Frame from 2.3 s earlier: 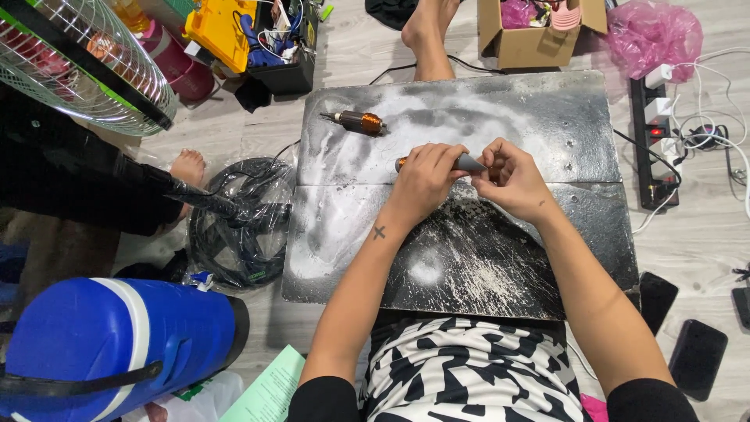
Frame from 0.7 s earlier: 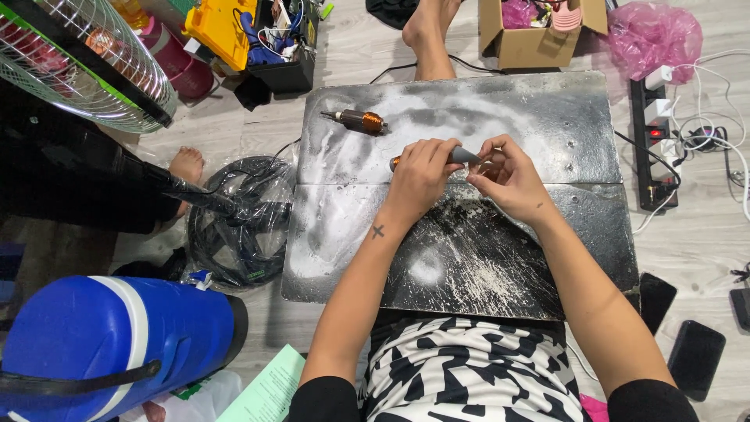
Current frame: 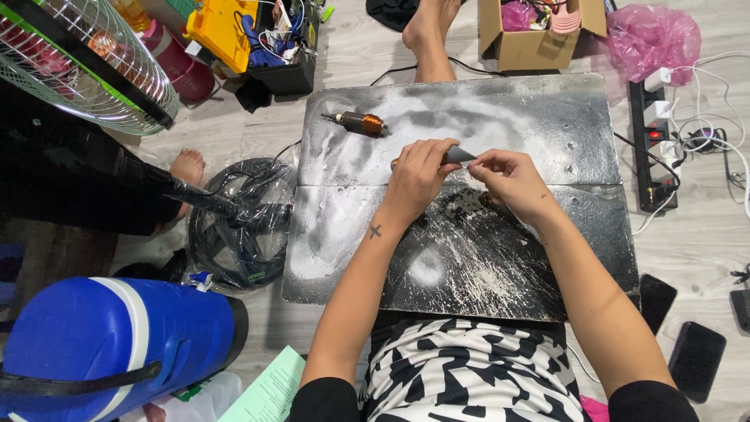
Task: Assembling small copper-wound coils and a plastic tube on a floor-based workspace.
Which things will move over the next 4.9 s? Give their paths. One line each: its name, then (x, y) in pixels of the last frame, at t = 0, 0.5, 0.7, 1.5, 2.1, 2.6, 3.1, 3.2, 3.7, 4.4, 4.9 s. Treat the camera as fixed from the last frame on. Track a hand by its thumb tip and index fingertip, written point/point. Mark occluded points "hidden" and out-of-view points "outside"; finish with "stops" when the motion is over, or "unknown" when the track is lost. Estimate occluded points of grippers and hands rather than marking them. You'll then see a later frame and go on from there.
gray plastic tube with copper winding: (436, 157) (451, 166) (454, 171) (454, 173) (441, 165) (443, 158) (454, 172) (456, 175) (455, 177) (444, 160) (447, 155)
left hand: (461, 163)/(455, 140) (470, 171)/(469, 147) (475, 178)/(474, 152) (446, 178)/(467, 167) (442, 165)/(461, 151) (442, 156)/(457, 139) (461, 175)/(474, 161) (460, 177)/(475, 166) (455, 179)/(473, 168) (444, 163)/(460, 143) (445, 154)/(460, 136)
right hand: (473, 170)/(470, 168) (469, 170)/(472, 170) (474, 166)/(477, 162) (488, 164)/(487, 160) (474, 173)/(473, 172) (475, 171)/(474, 171) (487, 164)/(486, 160) (492, 160)/(491, 158) (487, 167)/(488, 166) (473, 174)/(474, 172) (472, 166)/(478, 171)

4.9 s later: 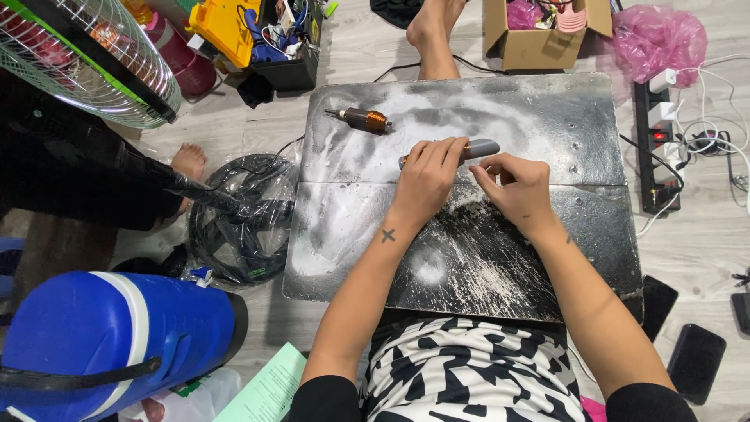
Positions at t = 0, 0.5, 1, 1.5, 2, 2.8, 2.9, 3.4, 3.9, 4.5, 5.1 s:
gray plastic tube with copper winding: (451, 154) (453, 153) (473, 128) (473, 136) (453, 139) (451, 140) (456, 144) (448, 142) stops
left hand: (449, 152)/(465, 135) (453, 150)/(469, 139) (456, 149)/(403, 97) (496, 162)/(507, 118) (475, 146)/(473, 128) (478, 148)/(470, 130) (475, 152)/(471, 135) (464, 160)/(463, 143) (478, 147)/(467, 126) (473, 143)/(458, 136) (457, 141)/(453, 139)
right hand: (476, 165)/(482, 170) (480, 159)/(499, 127) (499, 145)/(504, 124) (501, 153)/(499, 139) (489, 150)/(490, 147) (472, 163)/(469, 159) (470, 163)/(465, 158) (491, 151)/(492, 155) (478, 163)/(476, 162) (470, 165)/(466, 164) (471, 155)/(468, 160)

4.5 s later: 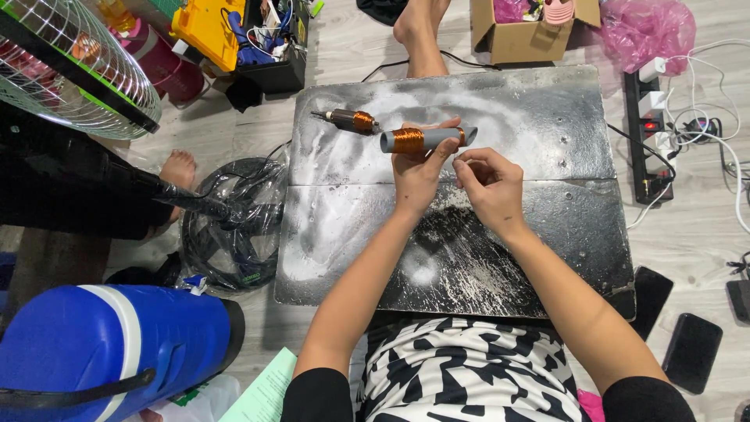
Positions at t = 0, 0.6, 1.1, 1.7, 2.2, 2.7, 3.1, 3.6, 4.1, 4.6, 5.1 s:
gray plastic tube with copper winding: (428, 140) (433, 139) (443, 135) (439, 127) (451, 126) (449, 127) (436, 122) (427, 128) (426, 126) (443, 133) (449, 133)
left hand: (458, 139)/(443, 133) (442, 138)/(438, 137) (460, 139)/(452, 129) (451, 134)/(448, 111) (452, 153)/(462, 124) (460, 157)/(457, 125) (457, 146)/(439, 125) (453, 146)/(443, 118) (440, 138)/(441, 120) (457, 151)/(464, 133) (464, 156)/(465, 133)
right hand: (457, 161)/(453, 161) (457, 152)/(454, 157) (488, 142)/(488, 141) (486, 144)/(486, 144) (491, 139)/(491, 139) (465, 155)/(465, 155) (458, 163)/(458, 164) (452, 168)/(452, 166) (451, 162)/(449, 162) (477, 145)/(475, 145) (490, 143)/(488, 145)

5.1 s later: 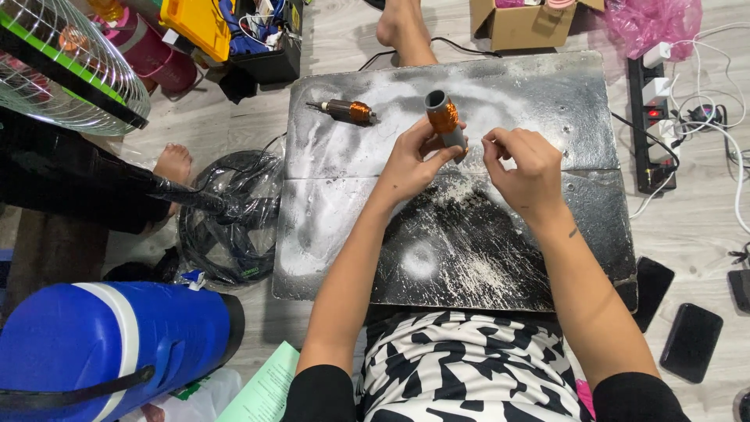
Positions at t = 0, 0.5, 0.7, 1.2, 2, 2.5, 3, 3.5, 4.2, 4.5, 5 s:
gray plastic tube with copper winding: (448, 125) (429, 125) (424, 120) (427, 122) (433, 133) (424, 131) (283, 234) (263, 249) (267, 256) (290, 241) (383, 174)
left hand: (463, 149)/(464, 125) (457, 130)/(446, 111) (444, 126)/(433, 105) (438, 126)/(438, 109) (451, 149)/(451, 139) (444, 148)/(436, 133) (307, 248)/(297, 226) (279, 258)/(276, 245) (288, 265)/(284, 253) (326, 252)/(319, 241) (400, 161)/(393, 144)
right hand: (490, 135)/(488, 137) (463, 152)/(463, 152) (462, 157)/(460, 157) (464, 149)/(459, 150) (496, 131)/(492, 132) (500, 148)/(500, 131) (609, 234)/(628, 194) (607, 242)/(622, 197) (609, 241)/(627, 201) (527, 222)/(535, 176) (432, 183)/(423, 173)

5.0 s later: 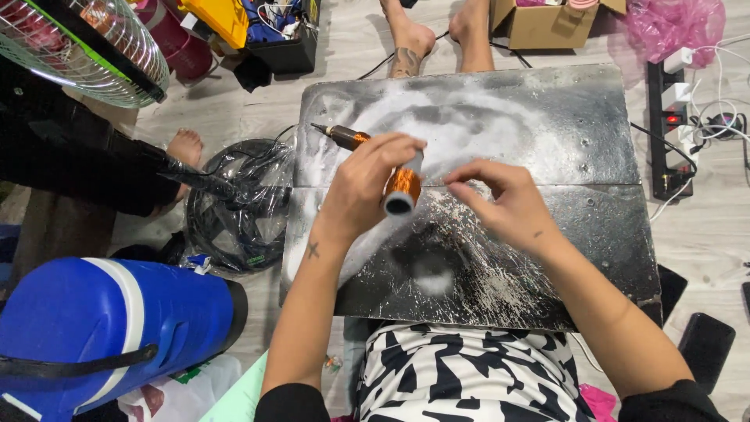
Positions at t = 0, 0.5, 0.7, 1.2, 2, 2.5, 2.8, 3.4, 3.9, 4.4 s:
gray plastic tube with copper winding: (405, 179) (407, 131) (407, 137) (427, 147) (435, 146) (433, 146) (436, 153) (435, 146) (439, 148) (432, 144)
left hand: (422, 167)/(418, 150) (438, 129)/(422, 116) (417, 138)/(414, 127) (436, 153)/(436, 143) (462, 156)/(453, 139) (452, 152)/(440, 141) (458, 160)/(449, 146) (457, 161)/(450, 152) (464, 163)/(451, 147) (464, 147)/(449, 136)
right hand: (453, 191)/(444, 180) (457, 182)/(450, 182) (450, 180)/(446, 182) (474, 162)/(466, 161) (475, 162)/(475, 157) (466, 165)/(459, 155) (464, 162)/(458, 160) (479, 151)/(475, 152) (489, 149)/(487, 155) (459, 166)/(461, 172)

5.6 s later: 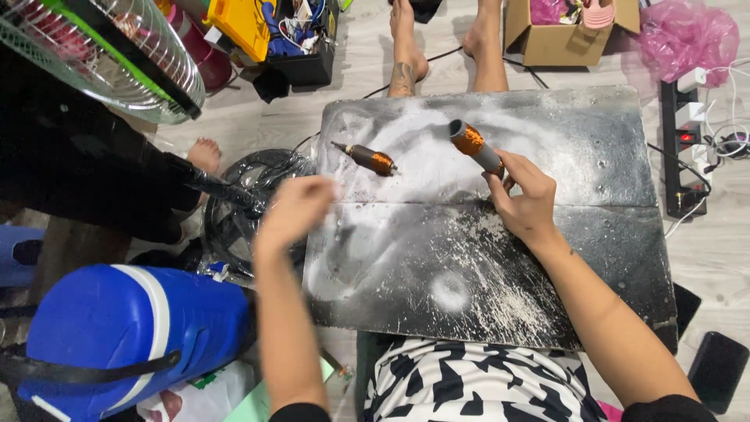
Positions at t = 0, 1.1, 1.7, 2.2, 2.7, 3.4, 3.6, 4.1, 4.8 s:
gray plastic tube with copper winding: (479, 152) (496, 134) (540, 135) (597, 164) (636, 181) (605, 178) (604, 178) (571, 174) (467, 166)
small motor armature with copper coil: (368, 158) (368, 158) (370, 149) (456, 112) (559, 125) (561, 124) (559, 123) (571, 116) (571, 116)
left hand: (331, 193)/(337, 198) (303, 220)/(305, 222) (360, 165)/(375, 135) (441, 112)/(459, 95) (557, 128)/(564, 114) (527, 119)/(576, 111) (523, 119)/(574, 109) (487, 88)/(524, 49) (472, 161)/(489, 157)
right hand: (489, 169)/(491, 146) (494, 158)/(502, 134) (534, 169)/(533, 146) (585, 211)/(582, 182) (615, 227)/(606, 205) (594, 215)/(587, 193) (593, 215)/(587, 193) (575, 215)/(572, 188) (494, 185)/(491, 161)

